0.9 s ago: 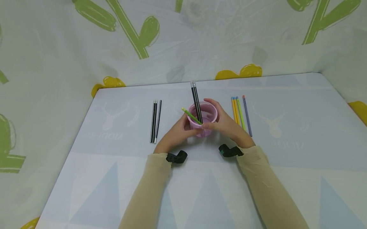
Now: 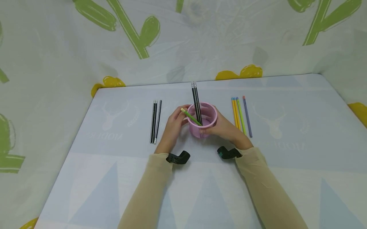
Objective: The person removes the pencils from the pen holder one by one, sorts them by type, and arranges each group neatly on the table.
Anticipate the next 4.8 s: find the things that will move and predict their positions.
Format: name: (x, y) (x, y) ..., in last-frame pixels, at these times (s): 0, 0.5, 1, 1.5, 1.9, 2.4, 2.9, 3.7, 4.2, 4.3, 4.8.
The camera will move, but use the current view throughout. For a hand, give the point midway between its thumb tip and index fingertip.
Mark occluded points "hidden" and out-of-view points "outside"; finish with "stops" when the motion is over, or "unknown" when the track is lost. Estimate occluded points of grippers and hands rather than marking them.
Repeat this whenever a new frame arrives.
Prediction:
pink pen holder: (202, 120) (201, 120) (200, 121) (198, 123) (196, 124) stops
black striped pencil: (196, 103) (196, 103) (196, 103) (196, 106) (194, 108) (192, 109) (183, 105) (147, 97) (154, 107) (155, 108) (158, 114)
left hand: (188, 107) (194, 106) (194, 105) (194, 107) (194, 108) (192, 107) (181, 101) (142, 90) (152, 99) (152, 101) (157, 106)
right hand: (198, 117) (198, 118) (198, 118) (196, 120) (194, 123) stops

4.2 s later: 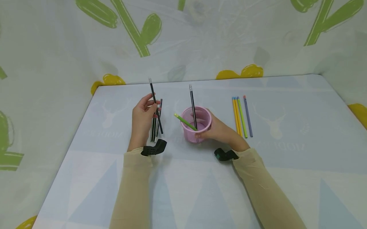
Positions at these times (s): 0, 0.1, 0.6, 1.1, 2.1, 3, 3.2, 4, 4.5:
black striped pencil: (156, 106) (157, 107) (159, 113) (160, 117) (163, 118) stops
left hand: (153, 98) (153, 100) (158, 105) (162, 115) (164, 112) (183, 114) (186, 116) (197, 118) (197, 118)
right hand: (193, 122) (193, 122) (193, 122) (193, 122) (194, 122) (194, 120) (194, 119) (200, 115) (208, 106)

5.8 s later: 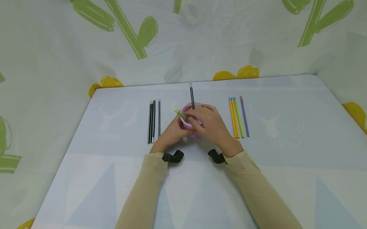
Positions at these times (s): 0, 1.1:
short green pencil: (184, 117) (201, 107)
right hand: (187, 116) (198, 110)

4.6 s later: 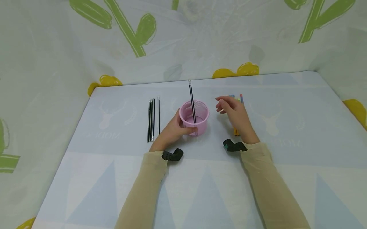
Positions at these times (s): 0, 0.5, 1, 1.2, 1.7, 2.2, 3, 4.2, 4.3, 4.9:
black striped pencil: (193, 102) (193, 102) (193, 102) (193, 102) (193, 102) (193, 102) (179, 102) (153, 102) (157, 106) (162, 118)
left hand: (193, 117) (193, 116) (192, 117) (192, 118) (187, 110) (187, 103) (181, 100) (150, 94) (155, 98) (163, 115)
right hand: (218, 99) (198, 107) (195, 110) (195, 112) (193, 116) stops

